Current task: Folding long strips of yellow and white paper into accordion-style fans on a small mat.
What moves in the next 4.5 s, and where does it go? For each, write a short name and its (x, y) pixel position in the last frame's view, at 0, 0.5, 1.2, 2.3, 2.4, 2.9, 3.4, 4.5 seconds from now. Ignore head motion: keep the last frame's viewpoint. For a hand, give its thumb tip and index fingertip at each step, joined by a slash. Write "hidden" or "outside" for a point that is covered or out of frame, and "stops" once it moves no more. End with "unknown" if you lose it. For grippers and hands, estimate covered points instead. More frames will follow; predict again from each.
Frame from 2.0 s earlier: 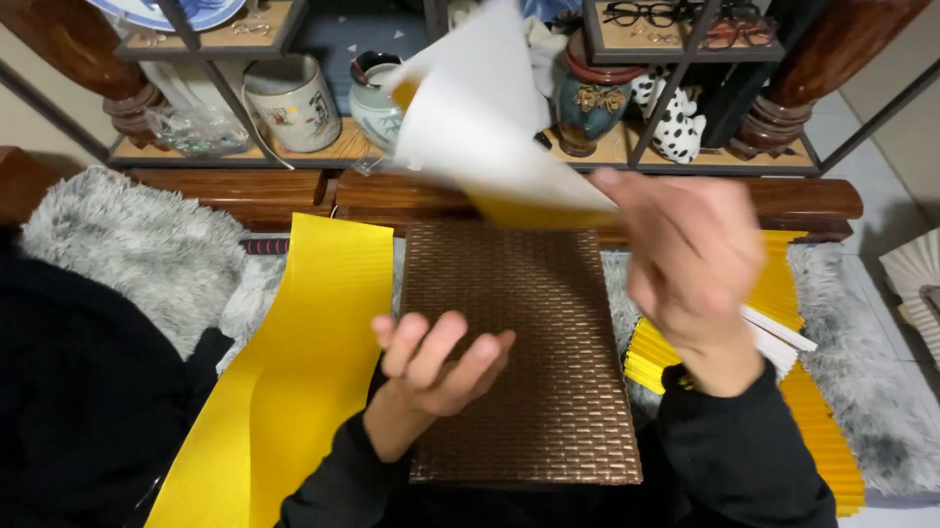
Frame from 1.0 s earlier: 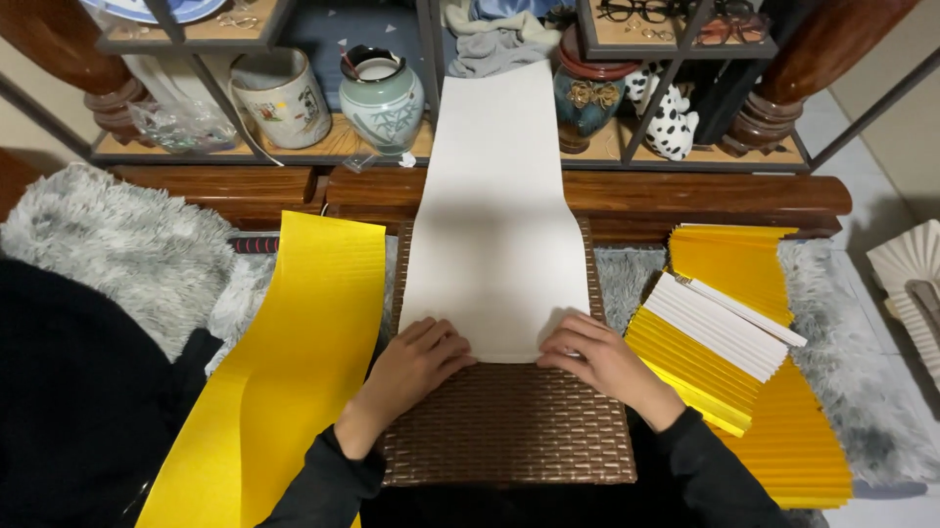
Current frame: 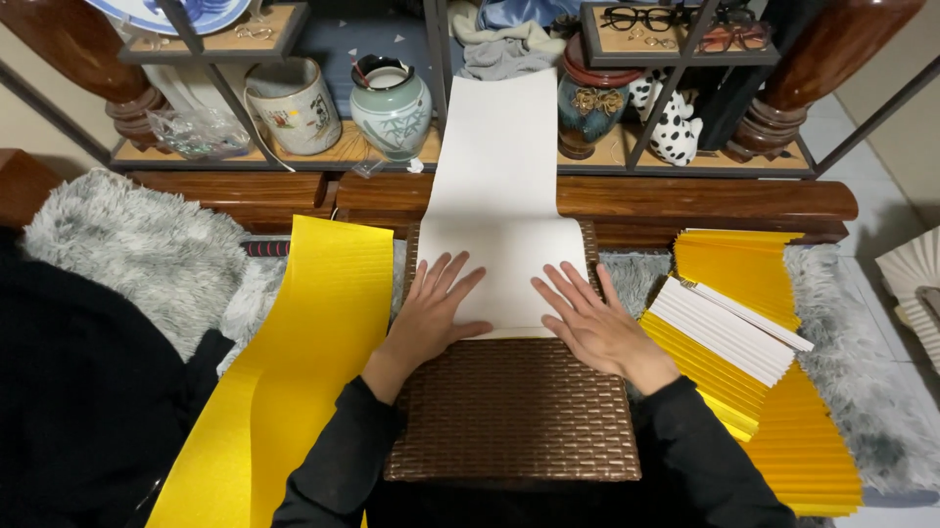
yellow and white paper strip: (501, 223) (499, 223) (504, 225) (505, 228) (503, 228) (509, 229) (506, 227) (510, 163)
left hand: (492, 329)/(484, 271) (483, 326)/(481, 276) (540, 368)/(549, 337) (453, 373)/(427, 325) (448, 370)/(424, 326) (455, 359)/(482, 326) (507, 319)/(513, 307) (494, 380)/(466, 374)
right hand: (538, 322)/(536, 287) (449, 371)/(455, 303) (539, 364)/(549, 306) (464, 389)/(466, 330) (494, 385)/(494, 331) (585, 376)/(582, 330) (532, 350)/(531, 321) (493, 246)/(520, 285)

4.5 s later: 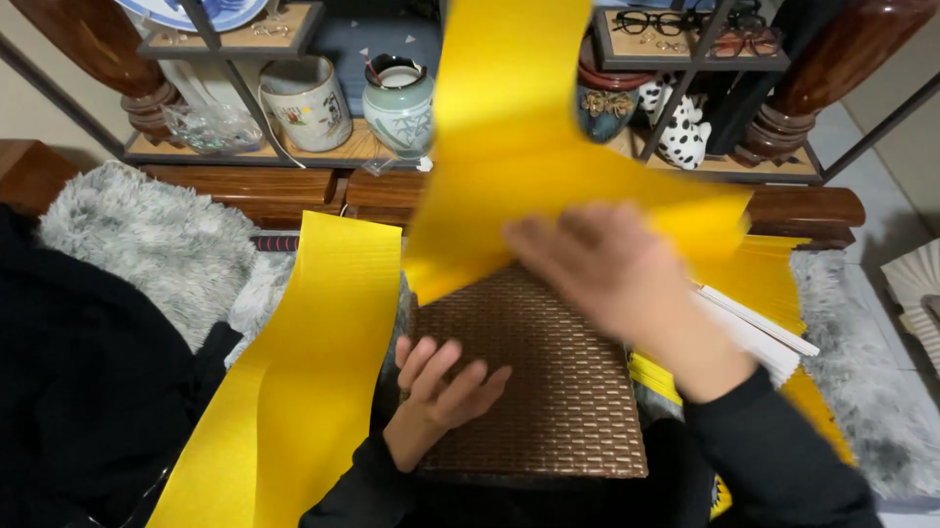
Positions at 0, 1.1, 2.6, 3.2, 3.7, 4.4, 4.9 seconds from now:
yellow and white paper strip: (529, 161) (509, 253) (510, 248) (508, 245) (508, 247) (511, 253) (515, 250)
left hand: (508, 375)/(482, 367) (502, 349)/(489, 349) (536, 346)/(513, 319) (509, 352)/(486, 347) (512, 353)/(481, 279) (595, 332)/(591, 275) (480, 276)/(503, 277)
right hand: (510, 243)/(536, 281) (541, 350)/(541, 352) (578, 349)/(577, 342) (524, 353)/(532, 346) (516, 343)/(515, 315) (529, 355)/(515, 318) (520, 337)/(514, 303)

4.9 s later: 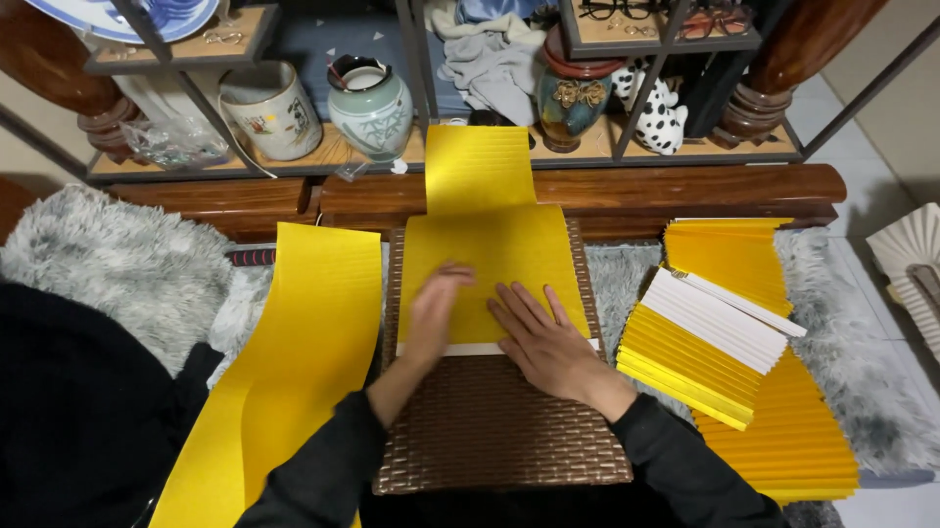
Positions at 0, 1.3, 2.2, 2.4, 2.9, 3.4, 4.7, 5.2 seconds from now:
yellow and white paper strip: (486, 252) (486, 254) (484, 248) (485, 249) (492, 206) (504, 151) (489, 222) (486, 236)
left hand: (451, 282)/(475, 282) (500, 299)/(491, 258) (483, 363)/(479, 312) (486, 353)/(489, 341) (494, 289)/(493, 265) (526, 325)/(506, 288) (487, 355)/(466, 346) (490, 355)/(479, 326)
right hand: (496, 344)/(489, 307) (519, 387)/(521, 317) (522, 392)/(524, 320) (528, 370)/(520, 316) (509, 291)/(517, 262) (568, 188)/(565, 169) (502, 353)/(512, 346) (495, 360)/(482, 322)

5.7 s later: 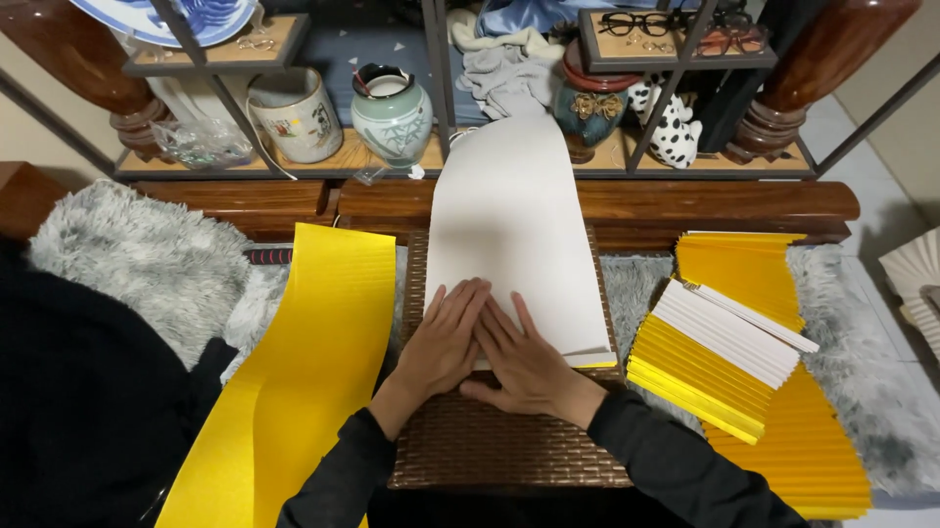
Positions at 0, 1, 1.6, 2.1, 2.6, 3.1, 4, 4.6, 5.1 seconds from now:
yellow and white paper strip: (511, 245) (502, 247) (505, 251) (517, 231) (547, 204) (514, 221) (504, 263) stops
left hand: (474, 338)/(489, 289) (622, 427)/(637, 335) (501, 391)/(499, 326) (493, 339)/(492, 326) (553, 330)/(562, 302) (519, 354)/(521, 320) (507, 354)/(500, 352) (508, 363)/(493, 361) (510, 358)/(494, 343)
right hand: (461, 389)/(461, 315) (543, 374)/(534, 314) (529, 398)/(532, 319) (619, 341)/(664, 303) (566, 311)/(567, 289) (532, 337)/(518, 327) (519, 358)/(532, 354) (554, 366)/(554, 359) (557, 353)/(560, 351)

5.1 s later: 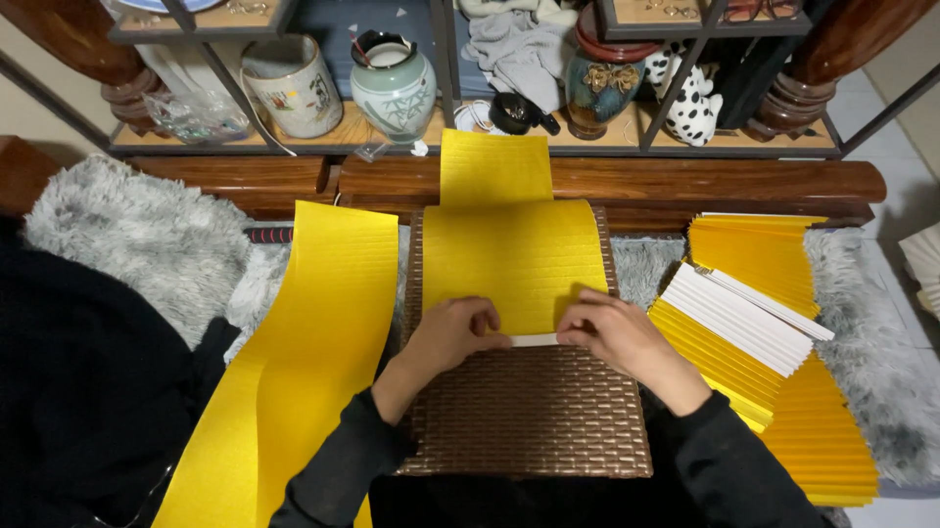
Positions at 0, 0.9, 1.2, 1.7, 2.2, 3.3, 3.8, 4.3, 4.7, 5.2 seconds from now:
left hand: (513, 345)/(496, 329) (554, 334)/(527, 321) (534, 328)/(515, 320) (501, 339)/(480, 318) (498, 329)/(474, 284) (498, 342)/(483, 284) (492, 352)/(476, 281) (510, 360)/(472, 275) (589, 376)/(567, 285) (548, 415)/(555, 315)
right hand: (562, 340)/(565, 338) (597, 338)/(599, 332) (554, 336)/(549, 329) (548, 337)/(527, 336) (493, 352)/(502, 326) (483, 387)/(491, 296) (442, 381)/(439, 307) (535, 373)/(543, 298) (548, 353)/(553, 300) (540, 365)/(546, 295)

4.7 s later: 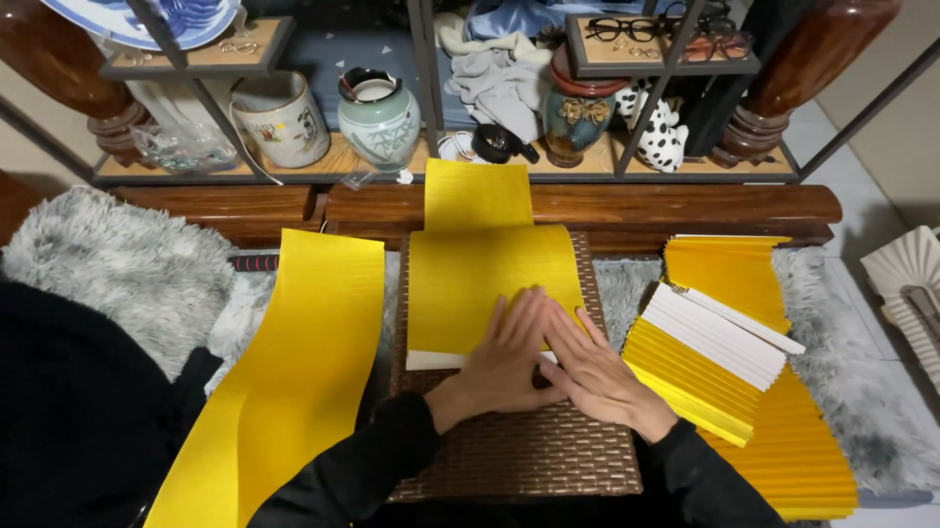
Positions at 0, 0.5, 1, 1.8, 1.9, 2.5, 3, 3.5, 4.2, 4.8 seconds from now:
yellow and white paper strip: (489, 271) (485, 269) (486, 275) (514, 228) (515, 221) (484, 209) (494, 236) (487, 258) stops
left hand: (574, 393)/(550, 304) (535, 433)/(539, 334) (460, 373)/(463, 342) (509, 317)/(516, 281) (509, 316)/(515, 277) (489, 360)/(502, 349) (491, 367)/(482, 361) (488, 371)/(467, 367) (480, 341)/(478, 303) (480, 346)/(472, 297)
right hand: (533, 371)/(537, 320) (526, 384)/(529, 314) (529, 372)/(522, 319) (528, 287)/(550, 260) (536, 284)/(552, 261) (524, 350)/(510, 343) (516, 369)/(522, 357) (500, 372)/(513, 367) (480, 367)/(469, 313) (494, 386)/(500, 311)

